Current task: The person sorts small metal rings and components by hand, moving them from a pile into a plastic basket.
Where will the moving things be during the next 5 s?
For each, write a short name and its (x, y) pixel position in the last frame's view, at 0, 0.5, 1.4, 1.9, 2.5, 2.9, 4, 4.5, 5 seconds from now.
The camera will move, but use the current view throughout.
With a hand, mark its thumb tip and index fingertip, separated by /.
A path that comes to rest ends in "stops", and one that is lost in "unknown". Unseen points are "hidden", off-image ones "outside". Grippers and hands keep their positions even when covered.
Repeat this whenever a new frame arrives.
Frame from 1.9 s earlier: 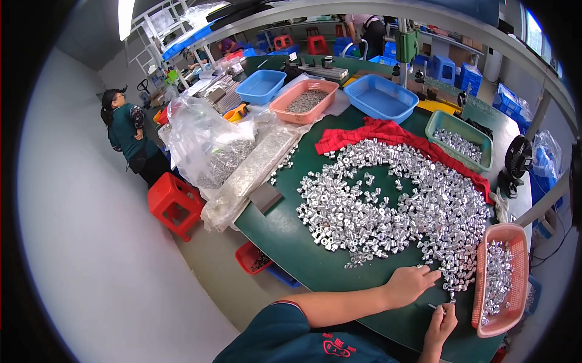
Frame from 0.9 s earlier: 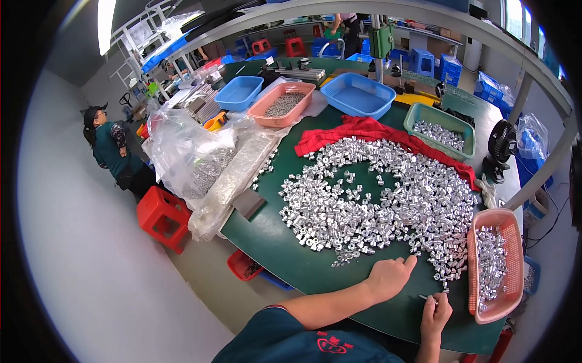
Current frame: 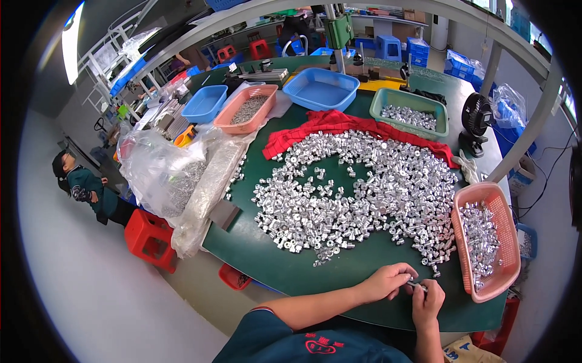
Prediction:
left hand: (409, 275)/(414, 276) (406, 280)/(405, 278) (415, 274)/(411, 280) (417, 277)/(411, 282) (414, 276)/(418, 273) (415, 278)/(409, 285) (402, 284)/(403, 278) (402, 285)/(405, 277) (405, 279)/(401, 277)

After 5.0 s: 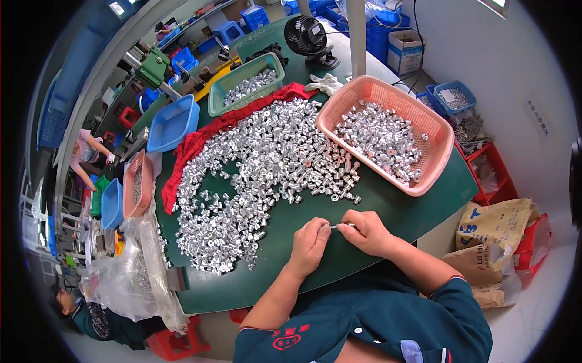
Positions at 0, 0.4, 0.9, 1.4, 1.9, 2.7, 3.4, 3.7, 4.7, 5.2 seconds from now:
thin metal hand tool: (338, 227) (336, 231) (339, 226) (341, 233) (346, 222) (348, 218) (349, 219) (345, 221) (334, 224) (353, 213)
small silver metal part: hidden hidden hidden hidden hidden hidden hidden (312, 211) (321, 224) (339, 216)
left hand: (329, 226)/(327, 226) (324, 217)/(323, 238) (338, 227)/(332, 224) (333, 223)/(332, 234) (242, 104)/(246, 111) (341, 107)/(348, 109) (328, 213)/(322, 208) (320, 214)/(315, 215) (318, 217)/(322, 221) (341, 220)/(337, 217)
right hand: (339, 227)/(345, 226) (338, 234)/(349, 230) (345, 226)/(353, 229) (343, 236)/(355, 235) (348, 224)/(363, 224) (349, 221)/(365, 220) (352, 221)/(366, 221) (348, 222)/(357, 221) (336, 228)/(341, 221) (354, 209)/(359, 221)

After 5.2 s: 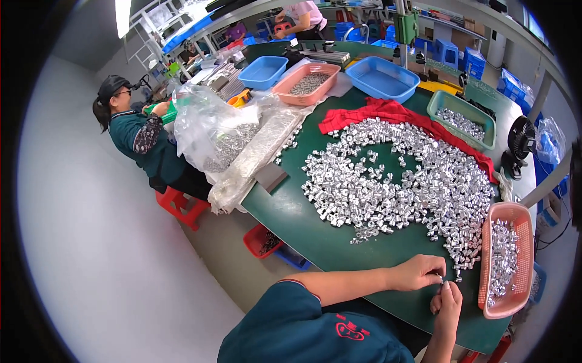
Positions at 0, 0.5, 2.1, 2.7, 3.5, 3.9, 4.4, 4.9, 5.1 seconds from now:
thin metal hand tool: (444, 283) (438, 286) (439, 307) (431, 294) (431, 292) (430, 292) (433, 286) (432, 293) (431, 294)
small silver metal part: hidden hidden (444, 284) (427, 285) (426, 284) (426, 286) (428, 279) hidden hidden
left hand: (438, 281)/(438, 275) (445, 275)/(435, 281) (440, 288)/(446, 280) (426, 283)/(433, 283) (429, 282)/(426, 286) (429, 284)/(423, 286) (430, 275)/(426, 277) (425, 239)/(428, 232) (425, 247)/(427, 238)
right hand: (447, 282)/(440, 292) (434, 285)/(440, 286) (437, 308)/(440, 312) (430, 297)/(434, 302) (428, 295)/(434, 301) (427, 293)/(430, 300) (434, 290)/(430, 297) (431, 296)/(433, 300) (432, 297)/(433, 300)

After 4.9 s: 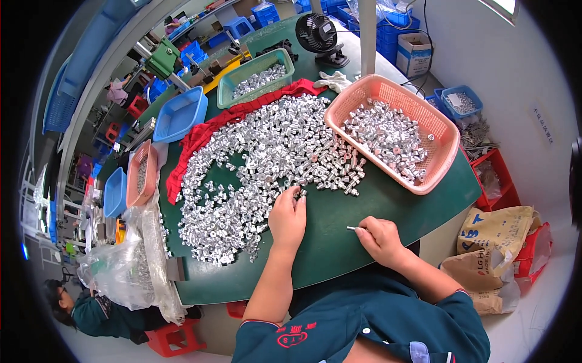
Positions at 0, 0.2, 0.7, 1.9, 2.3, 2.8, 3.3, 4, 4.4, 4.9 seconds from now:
small silver metal part: (302, 192) (309, 199) (339, 224) (339, 227) (337, 229) (340, 231) (339, 226) hidden hidden (341, 231)
left hand: (303, 198)/(300, 191) (312, 202)/(306, 195) (336, 229)/(343, 220) (338, 226)/(342, 232) (336, 222)/(339, 235) (346, 234)/(346, 227) (336, 219)/(337, 233) (337, 215)/(337, 233) (341, 219)/(340, 234) (352, 233)/(345, 227)
right hand: (357, 230)/(362, 230) (357, 231)/(363, 231) (355, 228)/(362, 228) (352, 233)/(365, 233) (349, 234)/(364, 235) (353, 226)/(359, 237) (347, 230)/(358, 232) (346, 229)/(359, 231) (342, 231)/(351, 223) (354, 219)/(356, 240)

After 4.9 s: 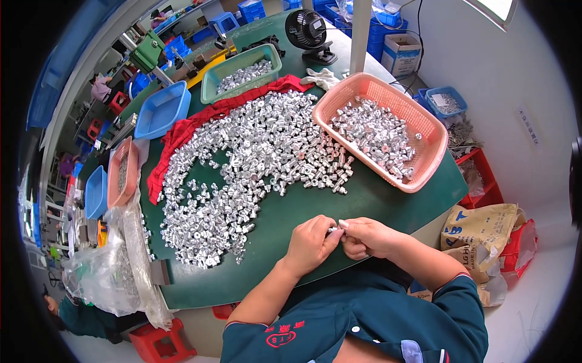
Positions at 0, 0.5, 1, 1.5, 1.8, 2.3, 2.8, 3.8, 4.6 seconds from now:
thin metal hand tool: (336, 229) (335, 233) (343, 224) (350, 218) (352, 218) (343, 221) (334, 224) (327, 229) hidden
small silver metal part: hidden hidden hidden hidden hidden (319, 202) (321, 220) (323, 230) hidden
small silver metal part: hidden hidden hidden hidden hidden hidden (314, 202) (314, 202) (258, 218)
left hand: (341, 232)/(334, 226) (328, 222)/(324, 238) (346, 154)/(351, 150) (348, 160)/(351, 153) (343, 202)/(345, 190) (323, 207)/(315, 203) (316, 217)/(321, 214) (328, 233)/(329, 222) (259, 224)/(252, 221)
right hand: (343, 218)/(345, 239) (337, 237)/(347, 233) (345, 229)/(357, 227) (351, 223)/(362, 222) (353, 223)/(363, 222) unknown

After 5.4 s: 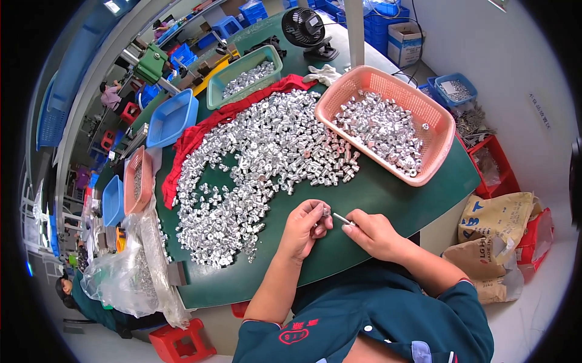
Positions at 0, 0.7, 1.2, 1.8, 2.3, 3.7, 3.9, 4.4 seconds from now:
thin metal hand tool: (343, 219) (338, 222) (339, 221) (343, 226) (343, 227) (360, 218) (368, 223) (367, 223)
small silver metal part: (326, 211) (330, 219) (331, 220) (335, 226) hidden hidden hidden hidden
left hand: (319, 205)/(326, 208) (328, 214)/(330, 214) (329, 215)/(331, 222) (334, 221)/(335, 227) (332, 218)/(332, 233) (351, 173)/(357, 170) (399, 148)/(398, 133) (299, 180)/(293, 167)
right hand: (346, 227)/(352, 226) (345, 223)/(352, 232) (345, 223)/(354, 232) (347, 228)/(355, 231) (345, 231)/(358, 234) (359, 227)/(370, 226) (364, 229)/(372, 226) (364, 229)/(372, 226)

